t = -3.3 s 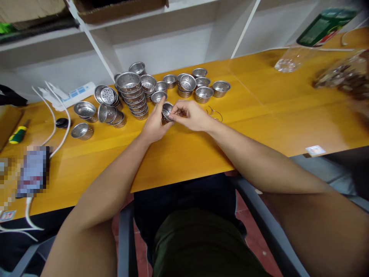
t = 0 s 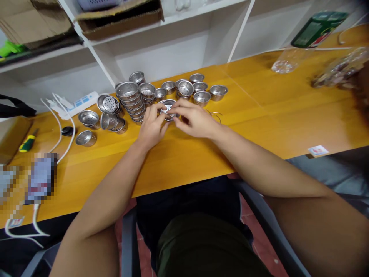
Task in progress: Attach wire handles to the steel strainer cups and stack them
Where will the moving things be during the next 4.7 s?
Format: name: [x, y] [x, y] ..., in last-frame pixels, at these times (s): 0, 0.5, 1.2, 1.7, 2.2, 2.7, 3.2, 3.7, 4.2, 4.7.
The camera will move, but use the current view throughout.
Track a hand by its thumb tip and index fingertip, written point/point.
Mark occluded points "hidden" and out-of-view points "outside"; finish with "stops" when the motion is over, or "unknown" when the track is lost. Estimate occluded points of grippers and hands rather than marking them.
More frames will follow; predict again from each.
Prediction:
steel strainer cup: [167, 109] [166, 107] [165, 105] [165, 105] [168, 112] [170, 116] [172, 120] [170, 122] stops
steel strainer cup: hidden [168, 110] [170, 119] [170, 118] [164, 113] [161, 105] [165, 111] [169, 114] stops
left hand: [170, 122]/[170, 119] [173, 124]/[162, 97] [178, 130]/[169, 105] [176, 128]/[170, 104] [174, 125]/[160, 102] [168, 115]/[155, 99] [170, 118]/[158, 104] [172, 122]/[163, 107] [171, 122]/[161, 106] [169, 121]/[163, 104]
right hand: [173, 119]/[166, 118] [165, 120]/[170, 119] [168, 122]/[176, 122] [165, 122]/[178, 121] [191, 85]/[192, 101] [192, 113]/[195, 114] [174, 122]/[170, 115] [172, 121]/[169, 104] [172, 121]/[169, 108] [169, 121]/[168, 107]

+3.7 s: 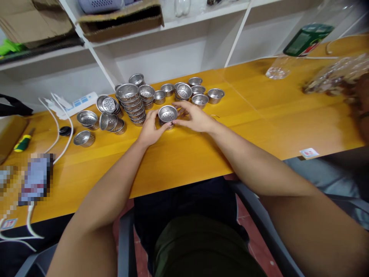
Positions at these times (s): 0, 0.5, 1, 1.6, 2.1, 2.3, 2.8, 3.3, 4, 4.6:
steel strainer cup: [168, 124] [167, 124] [167, 122] [168, 121] [166, 118] [165, 115] [167, 115] [167, 115] hidden hidden
steel strainer cup: [168, 115] [167, 115] [167, 115] [168, 115] [167, 110] [165, 108] stops
steel strainer cup: [199, 101] [199, 101] [199, 101] [199, 101] [199, 101] [199, 101] [201, 102] [180, 112] [175, 117] [157, 109]
left hand: [171, 123]/[163, 108] [169, 124]/[160, 108] [168, 123]/[162, 106] [170, 123]/[161, 105] [170, 123]/[158, 101] [169, 126]/[161, 104] [173, 128]/[166, 108] [177, 129]/[165, 100] [178, 128]/[171, 105] [163, 116]/[150, 102]
right hand: [170, 122]/[168, 107] [171, 123]/[168, 110] [167, 122]/[167, 109] [166, 123]/[166, 109] [170, 117]/[168, 100] [187, 101]/[184, 93] [196, 109]/[200, 110] [171, 124]/[180, 115] [166, 111]/[181, 119] [181, 109]/[192, 110]

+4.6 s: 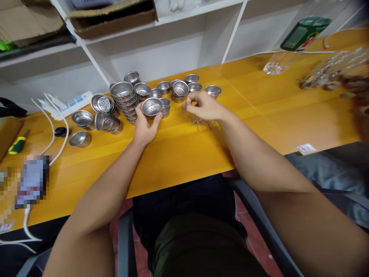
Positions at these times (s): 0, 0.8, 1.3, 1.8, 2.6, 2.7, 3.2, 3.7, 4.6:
steel strainer cup: [165, 105] [164, 115] [162, 119] [162, 119] hidden hidden hidden hidden hidden
steel strainer cup: [152, 108] [154, 107] [159, 110] [160, 110] [157, 104] stops
steel strainer cup: [179, 88] [179, 88] [179, 88] [179, 88] [187, 82] [186, 75] [159, 109] [164, 116] [171, 117]
steel strainer cup: [178, 97] [178, 97] [178, 97] [179, 95] [181, 92] [177, 84] [153, 121] [154, 124] [158, 125]
left hand: [159, 115]/[146, 101] [162, 116]/[148, 101] [165, 117]/[158, 107] [166, 119]/[153, 102] [169, 122]/[147, 98] [171, 121]/[151, 92] [166, 123]/[158, 102] [168, 124]/[165, 113] [171, 124]/[165, 115]
right hand: [177, 107]/[189, 108] [163, 122]/[161, 109] [163, 113]/[158, 102] [167, 107]/[164, 99] [178, 93]/[183, 95] [178, 92]/[180, 93] [168, 130]/[167, 126] [173, 127]/[176, 124] [181, 118]/[182, 108]

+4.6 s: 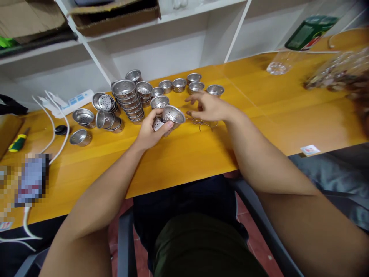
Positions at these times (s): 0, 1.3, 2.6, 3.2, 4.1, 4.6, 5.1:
steel strainer cup: [173, 116] [161, 97] [164, 92] [164, 92] [164, 92] [164, 92] hidden
steel strainer cup: [160, 124] [160, 124] [159, 116] [161, 116] [163, 118] [164, 110] [168, 102]
left hand: [173, 123]/[167, 114] [176, 126]/[162, 105] [171, 130]/[160, 107] [172, 127]/[163, 110] [171, 128]/[161, 110] [167, 125]/[155, 107] [172, 129]/[158, 107]
right hand: [183, 117]/[184, 107] [158, 111]/[157, 99] [171, 125]/[164, 128] [166, 122]/[169, 119] [178, 88]/[181, 98] [172, 114]/[172, 100] [168, 118]/[164, 91]

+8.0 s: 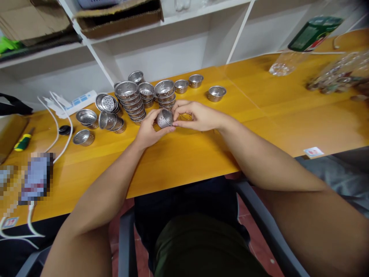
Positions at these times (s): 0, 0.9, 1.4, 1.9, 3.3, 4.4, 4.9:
steel strainer cup: [164, 119] [165, 115] [178, 74] [160, 83] [156, 103] [163, 94] [159, 84]
left hand: [176, 130]/[167, 112] [170, 124]/[161, 109] [167, 120]/[159, 105] [170, 123]/[161, 106] [175, 126]/[170, 107] unknown
right hand: [173, 126]/[176, 126] [182, 117]/[180, 111] [173, 87]/[172, 66] [160, 102]/[159, 93] [155, 118]/[143, 95] [167, 122]/[166, 94] [170, 113]/[172, 96]

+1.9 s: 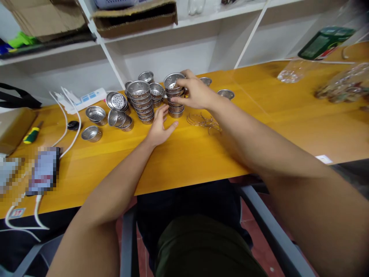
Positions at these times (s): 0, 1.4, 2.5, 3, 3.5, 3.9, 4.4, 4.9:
steel strainer cup: [175, 82] [170, 102] [176, 94] [172, 84] stops
nested steel strainer cups: [116, 119] [116, 119] [116, 119] [116, 119] [120, 118] [123, 116] [122, 116] [149, 125]
left hand: [178, 123]/[169, 106] [183, 126]/[178, 107] unknown
right hand: [169, 102]/[168, 92] [164, 117]/[153, 94] [175, 121]/[175, 94] [179, 113]/[180, 96] [176, 114]/[178, 103] [177, 112]/[178, 103] [177, 113]/[178, 104] [164, 136]/[150, 127]

